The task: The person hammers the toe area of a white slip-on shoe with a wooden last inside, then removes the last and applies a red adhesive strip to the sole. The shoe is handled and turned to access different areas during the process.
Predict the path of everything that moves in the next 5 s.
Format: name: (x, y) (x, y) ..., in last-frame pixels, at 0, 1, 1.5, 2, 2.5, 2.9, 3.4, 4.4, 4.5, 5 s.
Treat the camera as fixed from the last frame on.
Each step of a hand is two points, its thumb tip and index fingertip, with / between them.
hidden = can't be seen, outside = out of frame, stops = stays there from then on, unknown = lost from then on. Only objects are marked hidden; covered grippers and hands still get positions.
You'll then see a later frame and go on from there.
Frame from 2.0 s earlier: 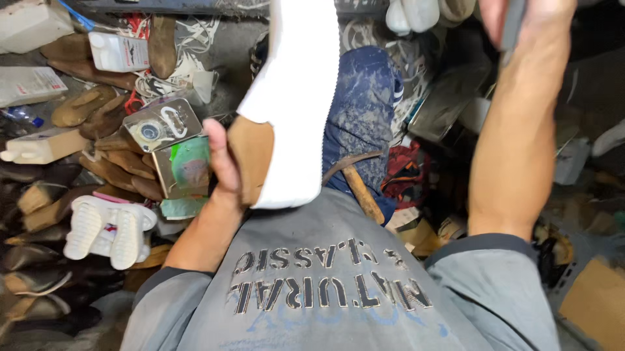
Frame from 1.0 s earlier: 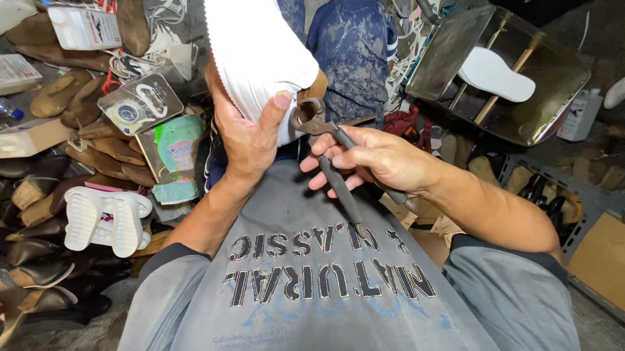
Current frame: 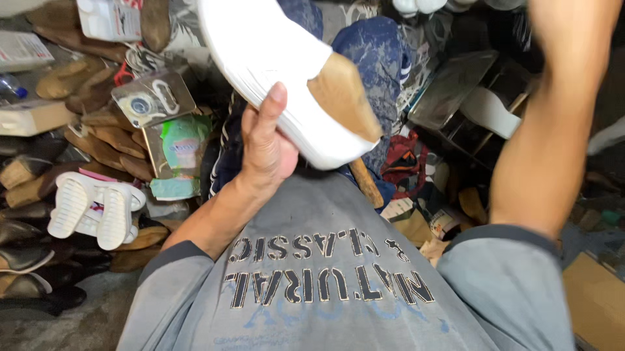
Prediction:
white slip-on shoe with wooden last: (291, 80) (348, 102) (336, 102) (338, 100) (334, 104) (339, 96) (342, 100) (342, 145) (339, 128) (324, 109)
cobbler's hammer with wooden handle: (363, 179) (437, 160) (427, 153) (400, 139) (390, 134) (407, 153) (422, 162) (485, 149) (479, 130) (508, 90)
left hand: (284, 89)/(280, 66) (342, 133)/(339, 79) (341, 128)/(327, 84) (336, 131)/(325, 84) (337, 137)/(324, 90) (340, 127)/(323, 80) (345, 128)/(325, 73) (331, 172)/(361, 125) (348, 163)/(365, 112) (320, 118)/(315, 107)

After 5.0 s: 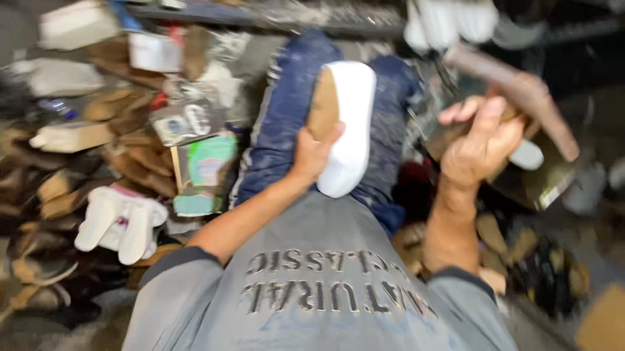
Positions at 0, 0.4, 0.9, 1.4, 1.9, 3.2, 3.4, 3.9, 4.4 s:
white slip-on shoe with wooden last: (345, 125) (345, 124) (337, 122) (345, 107) (352, 141) (342, 119) (343, 117) (341, 115) (318, 130)
cobbler's hammer with wooden handle: (513, 99) (422, 85) (415, 156) (398, 169) (382, 181) stops
left hand: (342, 132)/(337, 123) (344, 135)/(329, 116) (332, 129)/(328, 110) (329, 132)/(338, 119) (344, 132)/(340, 127) (335, 133)/(336, 109) (335, 134)/(338, 110) (329, 126)/(330, 104) (293, 142)/(299, 121)
right hand: (500, 106)/(491, 113) (412, 88)/(399, 114) (404, 163)/(397, 185) (337, 113)/(377, 68) (361, 60)/(371, 35) (360, 118)/(374, 84) (359, 117)/(371, 86) (373, 154)/(377, 133) (359, 230)/(360, 207)

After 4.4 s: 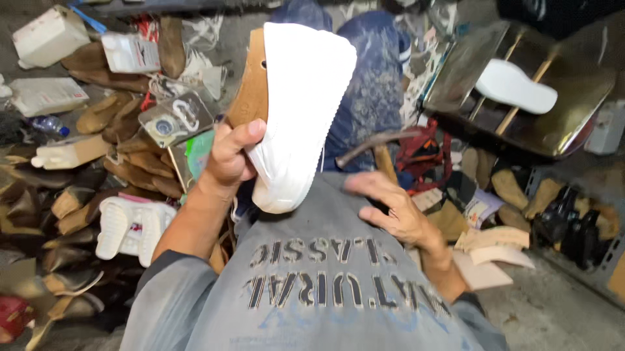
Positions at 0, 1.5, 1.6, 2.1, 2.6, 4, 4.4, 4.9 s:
white slip-on shoe with wooden last: (293, 112) (297, 186) (301, 185) (247, 121) (332, 109) (314, 84) (307, 82) (304, 75)
cobbler's hammer with wooden handle: (383, 156) (383, 156) (383, 156) (374, 154) (459, 103) (476, 121) (376, 102) (430, 113)
left hand: (268, 130)/(271, 106) (290, 197)/(285, 194) (292, 203)/(288, 196) (226, 138)/(242, 135) (328, 119)/(319, 95) (321, 112)/(298, 85) (319, 105)/(307, 86) (315, 99)/(298, 78)
right hand: (356, 211)/(354, 187) (337, 177)/(346, 194) (344, 173)/(347, 178) (373, 167)/(387, 166) (442, 120)/(435, 111) (445, 121)/(451, 106) (379, 110)/(352, 83) (413, 114)/(407, 117)

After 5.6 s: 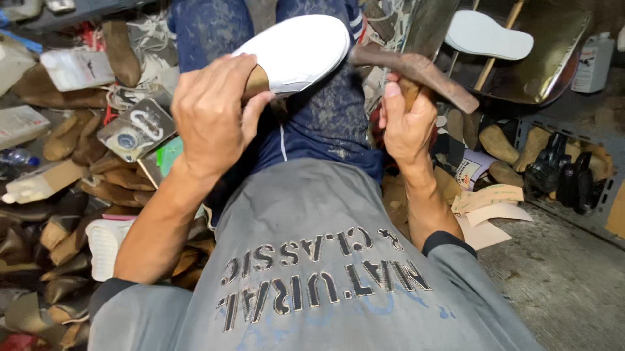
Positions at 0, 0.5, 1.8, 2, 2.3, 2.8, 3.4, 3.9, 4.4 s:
white slip-on shoe with wooden last: (271, 60) (277, 57) (284, 57) (276, 50) (277, 46) (284, 43) (288, 48) (287, 53) (286, 54)
cobbler's hammer with wooden handle: (414, 78) (368, 30) (376, 74) (392, 57) (379, 65) (389, 80) (370, 89) (380, 90) (368, 71)
left hand: (272, 92)/(255, 66) (299, 91)/(278, 64) (293, 75)/(271, 59) (293, 74)/(270, 61) (292, 69)/(271, 54) (290, 52)/(267, 51) (282, 43)/(264, 55) (281, 43)/(262, 56) (282, 51)/(265, 61)
right hand: (393, 89)/(386, 88) (349, 48)/(351, 55) (360, 80)/(352, 61) (358, 77)/(359, 57) (359, 75)/(363, 51) (361, 84)/(357, 101) (351, 90)/(350, 84) (359, 92)/(359, 82) (347, 85)/(353, 58)

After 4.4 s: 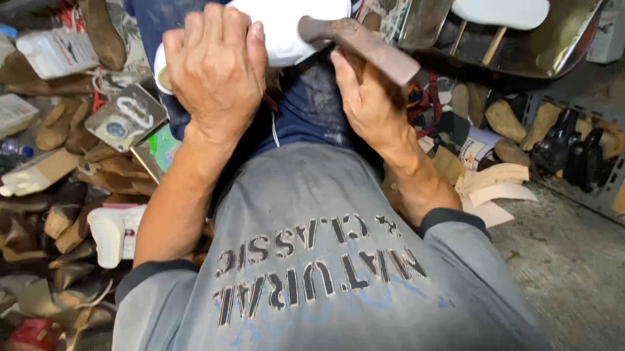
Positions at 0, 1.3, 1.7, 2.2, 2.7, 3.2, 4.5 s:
white slip-on shoe with wooden last: (266, 31) (257, 34) (270, 34) (263, 34) (269, 33) (273, 33) (272, 48)
cobbler's hammer with wooden handle: (361, 47) (352, 76) (375, 46) (358, 59) (431, 49) (373, 51) (338, 24)
left hand: (260, 27)/(242, 40) (233, 9)/(225, 40) (254, 17)/(240, 36) (240, 14)/(232, 42) (253, 17)/(241, 34) (261, 23)/(244, 40) (264, 40)/(253, 16)
right hand: (338, 64)/(344, 32) (333, 86)/(340, 81) (350, 61)/(347, 47) (344, 69)/(344, 48) (391, 59)/(394, 51) (353, 54)/(355, 36) (337, 32)/(363, 55)

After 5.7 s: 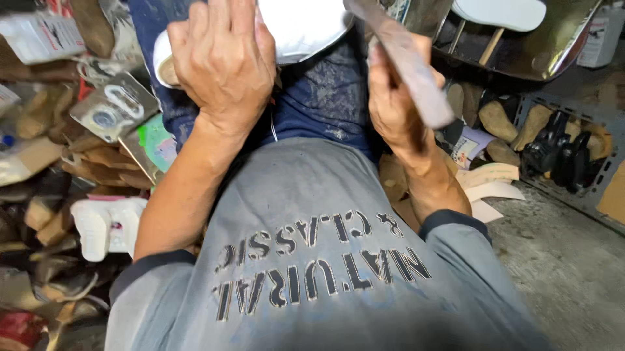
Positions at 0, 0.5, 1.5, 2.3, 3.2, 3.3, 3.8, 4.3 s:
white slip-on shoe with wooden last: (273, 29) (276, 27) (275, 27) (274, 23) (230, 38) (246, 44) (244, 50) (262, 57)
cobbler's hammer with wooden handle: (404, 60) (408, 32) (389, 72) (412, 50) (358, 122) (363, 112) (352, 111) hidden
left hand: (262, 24)/(249, 22) (265, 17)/(250, 11) (244, 7)/(240, 32) (260, 18)/(247, 13) (204, 62)/(215, 13) (167, 36)/outside (190, 27)/(263, 10) (218, 26)/(276, 17)
right hand: (373, 59)/(377, 43) (374, 31)/(381, 10) (355, 74)/(367, 60) (372, 52)/(370, 39) (348, 137)/(358, 153) (352, 130)/(363, 146) (344, 127)/(371, 127) (314, 78)/(311, 62)

